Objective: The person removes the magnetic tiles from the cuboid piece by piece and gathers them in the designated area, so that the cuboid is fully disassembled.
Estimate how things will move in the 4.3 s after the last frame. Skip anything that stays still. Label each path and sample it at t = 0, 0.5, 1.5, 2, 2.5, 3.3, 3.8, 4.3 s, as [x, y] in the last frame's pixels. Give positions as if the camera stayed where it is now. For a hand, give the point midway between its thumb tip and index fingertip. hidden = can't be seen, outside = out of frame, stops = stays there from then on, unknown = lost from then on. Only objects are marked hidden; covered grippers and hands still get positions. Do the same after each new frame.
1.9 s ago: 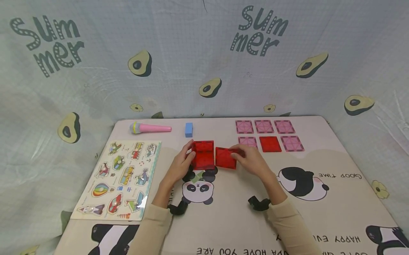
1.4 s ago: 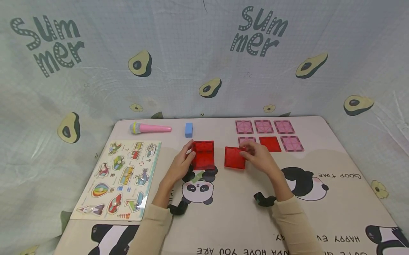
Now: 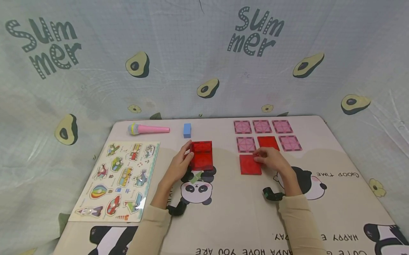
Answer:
right hand: [251, 157] [251, 159] [251, 152] [244, 147] [229, 143] [208, 141] stops

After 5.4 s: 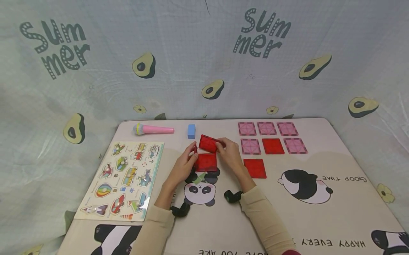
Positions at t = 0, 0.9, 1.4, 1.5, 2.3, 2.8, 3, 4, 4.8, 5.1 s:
red square magnetic tile: [209, 144] [217, 142] [227, 144] [229, 145] [252, 148] [268, 152] [275, 155] [281, 167] stops
right hand: [214, 142] [220, 139] [230, 141] [233, 141] [257, 144] [275, 146] [282, 148] [286, 158] [282, 163] [282, 162]

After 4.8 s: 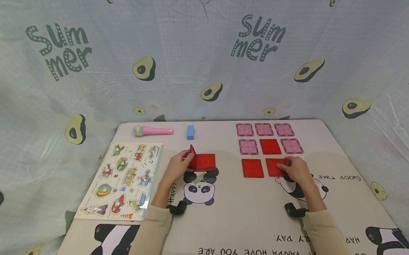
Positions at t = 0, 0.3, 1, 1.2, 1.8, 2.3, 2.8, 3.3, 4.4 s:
red square magnetic tile: [205, 162] [205, 162] [205, 162] [206, 162] [211, 163] [213, 162] [213, 159] [212, 159] [241, 151]
red square magnetic tile: [193, 157] [193, 158] [191, 158] [190, 159] [193, 159] [195, 159] [194, 160] [194, 161] [201, 162]
left hand: [191, 152] [190, 152] [184, 153] [183, 153] [186, 155] [187, 155] [186, 158] [186, 160] [193, 161]
right hand: [279, 163] [279, 161] [252, 149] [242, 150] [224, 157] [217, 160] [217, 157] [216, 156] [246, 148]

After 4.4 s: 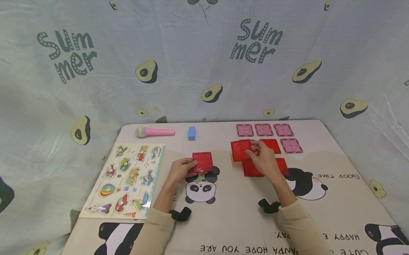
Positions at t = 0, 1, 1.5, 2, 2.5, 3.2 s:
red square magnetic tile: [242, 150] [288, 150] [297, 157] [300, 162] [300, 165] [299, 165]
red square magnetic tile: [203, 162] [228, 180] [243, 189] [255, 193] [259, 193] [260, 193]
left hand: [194, 160] [219, 179] [233, 187] [245, 190] [248, 192] [246, 190]
right hand: [246, 148] [294, 148] [305, 155] [307, 160] [305, 164] [303, 163]

